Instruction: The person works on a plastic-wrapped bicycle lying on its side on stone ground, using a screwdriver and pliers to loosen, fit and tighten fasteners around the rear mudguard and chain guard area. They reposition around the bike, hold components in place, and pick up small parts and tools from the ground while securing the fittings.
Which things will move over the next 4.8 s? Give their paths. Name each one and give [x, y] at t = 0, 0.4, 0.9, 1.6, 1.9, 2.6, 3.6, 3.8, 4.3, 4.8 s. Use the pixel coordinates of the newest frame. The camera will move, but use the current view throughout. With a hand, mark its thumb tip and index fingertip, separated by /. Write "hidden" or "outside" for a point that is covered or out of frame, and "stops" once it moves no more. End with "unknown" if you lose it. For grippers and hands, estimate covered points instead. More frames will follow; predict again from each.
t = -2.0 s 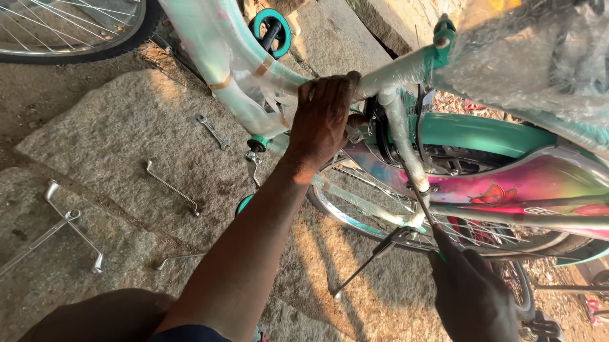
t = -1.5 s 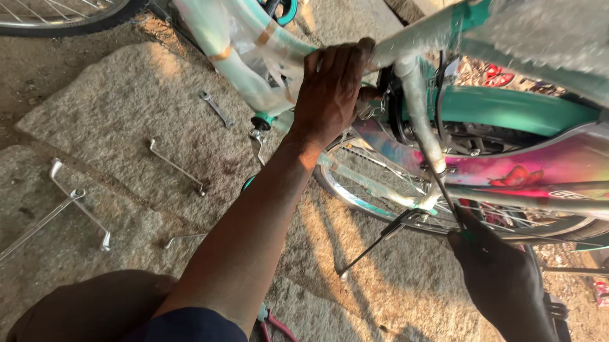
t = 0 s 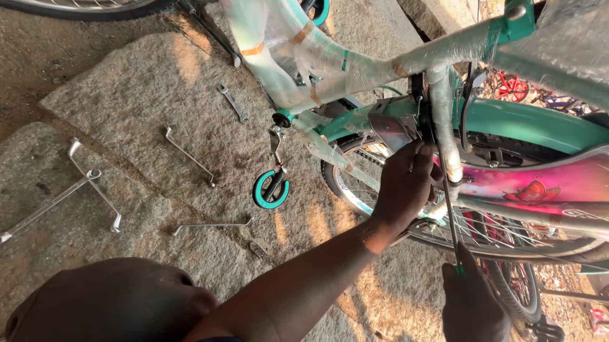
green-handled screwdriver: [453, 231] [435, 238] [401, 218] [373, 201] [394, 169] [404, 172] [319, 287] stops
left hand: [429, 148]/[437, 153] [437, 145]/[430, 150] [419, 132]/[416, 157] [418, 141]/[409, 169] [416, 137]/[404, 164] [405, 138]/[400, 139] unknown
right hand: [441, 271]/[458, 249] [423, 277]/[436, 265] [387, 243]/[374, 232] [368, 200]/[345, 205] [350, 183]/[342, 184] [368, 190]/[360, 184] [275, 254]/[282, 245] [243, 248]/[250, 236] [370, 188]/[366, 184] [409, 189]/[398, 187]

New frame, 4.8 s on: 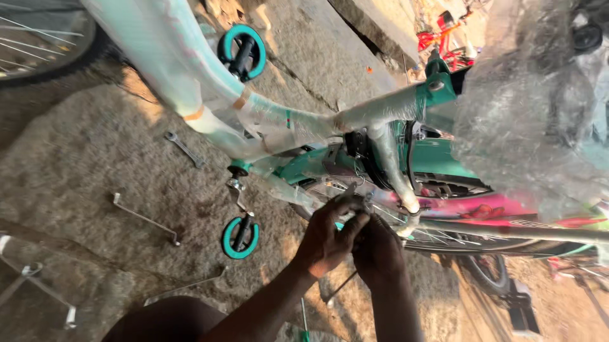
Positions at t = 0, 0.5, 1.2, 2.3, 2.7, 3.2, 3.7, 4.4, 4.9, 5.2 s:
small metal fitting: [366, 203] [370, 192] [359, 178] [350, 187] [351, 190] [362, 182] [364, 179] [367, 190] [364, 182] [365, 184]
left hand: [361, 212]/[358, 203] [365, 209]/[367, 199] [369, 197]/[371, 190] [354, 193]/[358, 192] [370, 199]/[371, 182] [378, 189]/[379, 178] [373, 186]/[375, 181] [372, 195]/[373, 181] [374, 190]/[374, 183] [371, 192]/[370, 180]
right hand: [374, 215]/[364, 213] [411, 199]/[429, 194] [400, 193]/[414, 196] [402, 190]/[418, 193] [402, 191]/[420, 193] [399, 199]/[418, 192] [353, 210]/[392, 180] [365, 211]/[397, 187] [365, 212]/[397, 185] [364, 210]/[394, 183]

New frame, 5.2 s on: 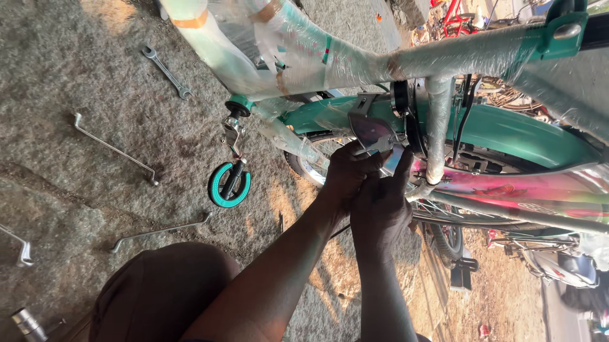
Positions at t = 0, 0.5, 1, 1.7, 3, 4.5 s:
green-handled screwdriver: [282, 224] [282, 224] [282, 224] hidden [452, 221] [413, 208]
small metal fitting: [377, 146] [364, 143] [364, 150] [363, 159] hidden [371, 145]
left hand: [383, 156]/[382, 142] [375, 154]/[372, 146] [351, 155]/[352, 144] [363, 141]/[359, 134] [362, 147]/[372, 140] [380, 149]/[379, 145]
right hand: [373, 174]/[412, 149] [361, 180]/[411, 155] [360, 190]/[378, 187] [313, 243]/[311, 235] [457, 251]/[459, 229] [407, 230]/[416, 218]

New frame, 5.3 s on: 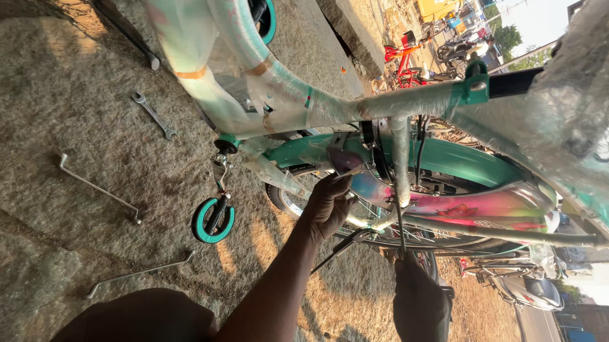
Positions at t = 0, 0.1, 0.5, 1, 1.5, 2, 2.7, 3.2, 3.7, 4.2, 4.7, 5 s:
green-handled screwdriver: [401, 233] [405, 231] [410, 231] [410, 230] [412, 233] [412, 233] [384, 258] [168, 272] stops
left hand: [350, 179]/[355, 172] [349, 179]/[356, 171] [349, 179]/[354, 172] [341, 182]/[342, 176] [346, 183]/[347, 175] [348, 187]/[347, 181] [343, 183]/[348, 173] [342, 185]/[342, 183] [347, 183]/[357, 171] [353, 185]/[353, 184] [357, 181]/[354, 178] [362, 184]/[358, 167]
right hand: [402, 268]/[408, 256] [408, 264]/[412, 251] [417, 269]/[424, 254] [418, 271]/[425, 255] [419, 271]/[423, 254] [420, 273]/[426, 257] [388, 282]/[384, 277] [352, 225]/[383, 190] [367, 220]/[400, 191] [353, 214]/[386, 182] [348, 210]/[387, 179] [353, 210]/[383, 177]

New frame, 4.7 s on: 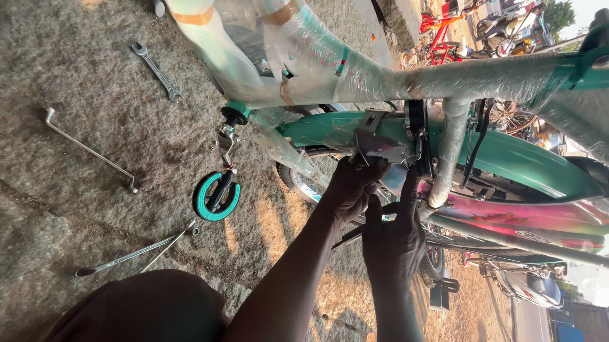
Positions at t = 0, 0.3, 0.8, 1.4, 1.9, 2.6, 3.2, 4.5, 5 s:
left hand: [382, 167]/[378, 163] [387, 170]/[384, 150] [389, 165]/[384, 146] [397, 174]/[397, 159] [395, 175]/[393, 152] [393, 173]/[392, 156] [395, 175]/[389, 151] [382, 170]/[380, 145] [380, 172]/[383, 152]
right hand: [368, 199]/[420, 169] [375, 200]/[415, 167] [378, 198]/[413, 166] [370, 204]/[417, 168] [398, 204]/[440, 178] [383, 202]/[420, 175] [390, 198]/[416, 173] [392, 199]/[416, 176] [403, 200]/[428, 181]

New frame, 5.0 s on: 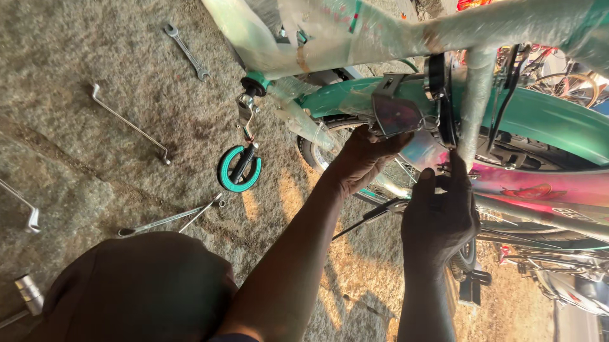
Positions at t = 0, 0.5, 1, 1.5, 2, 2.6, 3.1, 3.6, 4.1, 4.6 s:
small metal fitting: hidden hidden hidden hidden [410, 147] [404, 145] [412, 148] [421, 152] [421, 162] [420, 151]
left hand: [402, 144]/[407, 124] [413, 146]/[416, 125] [422, 150]/[415, 124] [417, 147]/[417, 120] [415, 152]/[415, 125] [419, 155]/[417, 138] [422, 159]/[423, 141] [440, 169]/[436, 144] [439, 167]/[441, 144] [429, 161]/[434, 143]
right hand: [425, 172]/[453, 151] [403, 172]/[449, 142] [402, 170]/[449, 137] [429, 169]/[460, 142] [432, 166]/[461, 144] [426, 170]/[458, 144] [416, 189]/[463, 159] [442, 190]/[465, 161] [471, 178]/[509, 184] [423, 186]/[453, 161]

